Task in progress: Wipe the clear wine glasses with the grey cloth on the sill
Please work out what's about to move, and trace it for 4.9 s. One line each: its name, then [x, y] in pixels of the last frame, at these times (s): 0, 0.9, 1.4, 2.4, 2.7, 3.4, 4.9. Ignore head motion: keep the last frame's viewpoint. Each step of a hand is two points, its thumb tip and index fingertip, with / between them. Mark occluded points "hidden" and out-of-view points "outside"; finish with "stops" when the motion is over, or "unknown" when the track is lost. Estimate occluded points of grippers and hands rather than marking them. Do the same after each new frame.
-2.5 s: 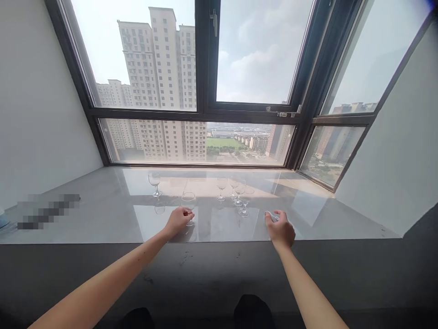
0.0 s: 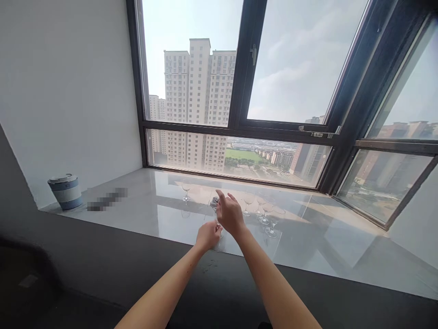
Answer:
grey cloth: [215, 204] hidden hidden [220, 202] [232, 210] [211, 228] [284, 242]
large clear wine glass: [216, 209] hidden hidden [217, 210] [202, 208] [195, 210] [204, 208]
left hand: [220, 228]/[219, 232] [220, 227]/[219, 231] [218, 229]/[220, 229] [219, 227]/[219, 228] [214, 217]/[213, 225] [210, 214]/[210, 222] [213, 218]/[211, 225]
right hand: [221, 204]/[216, 190] [211, 199]/[216, 188] [205, 207]/[212, 195] [223, 188]/[224, 184] [232, 203]/[234, 201] [219, 214]/[221, 210] [291, 250]/[289, 235]

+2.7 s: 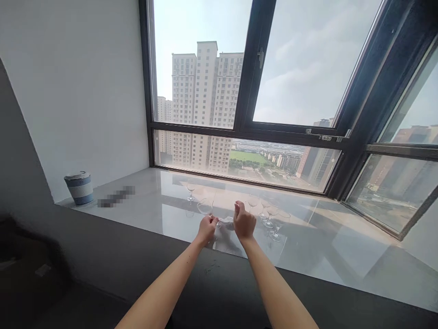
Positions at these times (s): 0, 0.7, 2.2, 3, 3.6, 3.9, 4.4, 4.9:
grey cloth: [236, 211] [215, 227] [288, 246] [301, 241] stops
large clear wine glass: [206, 207] [200, 209] [208, 207] [252, 206] [252, 203] [252, 204] [253, 208] [253, 208]
left hand: [218, 217]/[217, 225] [214, 214]/[214, 222] [217, 218]/[215, 225] [252, 221]/[250, 223] [254, 216]/[252, 217] [254, 215]/[249, 219] [250, 218]/[244, 212] [193, 199]/[189, 199]
right hand: [237, 204]/[238, 202] [223, 214]/[225, 210] [296, 254]/[293, 239] [307, 248]/[310, 235] [309, 249]/[311, 236] stops

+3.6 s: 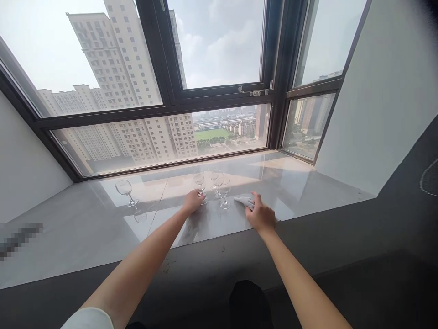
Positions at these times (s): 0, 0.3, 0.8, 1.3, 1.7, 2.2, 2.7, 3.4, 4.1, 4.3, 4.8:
grey cloth: [246, 201] [246, 201] [247, 202] [247, 202] [248, 202] [249, 202] [250, 202] [168, 191] [116, 214] [119, 216] hidden
large clear wine glass: [125, 190] [125, 190] [125, 190] [125, 190] [125, 190] [130, 206] [139, 216] [138, 218] [127, 219] hidden hidden
left hand: [204, 197]/[203, 197] [205, 195]/[201, 201] [199, 200]/[194, 196] [132, 207]/[129, 208] [136, 198]/[129, 200] [141, 216]/[138, 220] [151, 227]/[150, 227] [151, 227]/[151, 226] stops
right hand: [251, 207]/[252, 194] [252, 206]/[252, 193] [251, 206]/[253, 194] [251, 206]/[254, 195] [252, 205]/[254, 195] [253, 205]/[256, 195] [253, 205]/[257, 197] [175, 198]/[180, 182] [111, 229]/[119, 197] [106, 223]/[119, 197] [122, 215]/[125, 198]

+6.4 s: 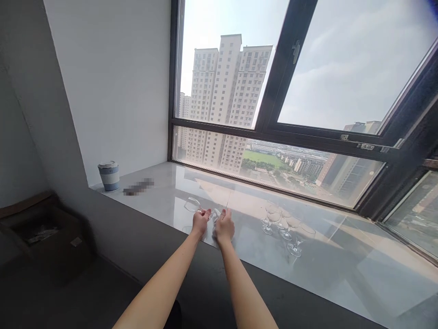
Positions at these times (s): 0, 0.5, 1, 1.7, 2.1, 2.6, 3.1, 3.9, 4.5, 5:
grey cloth: [216, 228] [217, 230] [283, 251] [309, 256] [310, 255] stops
large clear wine glass: [194, 207] [200, 205] [203, 204] [206, 205] [215, 206] [275, 221] [274, 218] [276, 220] [272, 215] [266, 212]
left hand: [212, 208]/[209, 218] [216, 211]/[213, 219] [218, 212]/[213, 221] [218, 216]/[214, 221] [226, 217]/[221, 222] [276, 235]/[273, 237] [281, 236]/[275, 235] [286, 234]/[266, 218] [274, 229]/[266, 219] [266, 225]/[260, 218]
right hand: [226, 209]/[228, 207] [226, 214]/[228, 209] [289, 254]/[290, 247] [322, 258]/[325, 257] [321, 260]/[328, 254] [323, 260]/[329, 255] stops

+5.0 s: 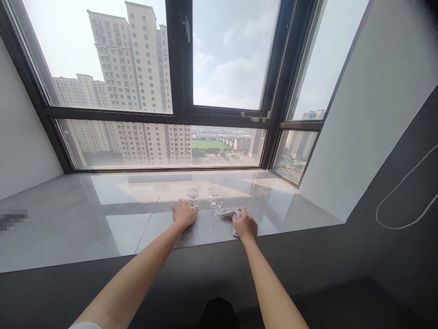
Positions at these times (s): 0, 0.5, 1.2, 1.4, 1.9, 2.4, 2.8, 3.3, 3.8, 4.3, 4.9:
large clear wine glass: [193, 196] [176, 196] [162, 199] [145, 195] [123, 190] [129, 190] stops
large clear wine glass: [175, 195] [175, 195] [175, 195] [175, 195] [175, 195] [175, 195] [175, 195] [175, 195] [174, 194] [135, 194] [116, 197]
left hand: [195, 207]/[192, 202] [178, 206]/[174, 208] [168, 206]/[166, 201] [151, 203]/[149, 198] [131, 195]/[123, 193] [140, 193]/[123, 193] [137, 201]/[120, 201] [168, 220]/[172, 211] [183, 208]/[179, 200] [147, 204]/[140, 201] [134, 208]/[126, 205]

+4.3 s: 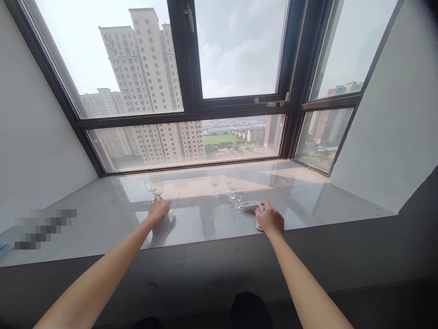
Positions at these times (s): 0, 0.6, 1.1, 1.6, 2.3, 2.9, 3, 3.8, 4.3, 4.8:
large clear wine glass: [157, 191] [142, 195] stops
small clear wine glass: [239, 198] [239, 198] [239, 198] [239, 200] [200, 204] [141, 213] [140, 213] stops
left hand: [169, 200]/[162, 197] [158, 205]/[151, 201] [205, 216]/[205, 207] [241, 215]/[245, 208] [200, 224]/[205, 213] [145, 228]/[147, 219] [145, 227]/[146, 219] [160, 231]/[157, 217] [219, 202]/[218, 192] [216, 199]/[215, 189]

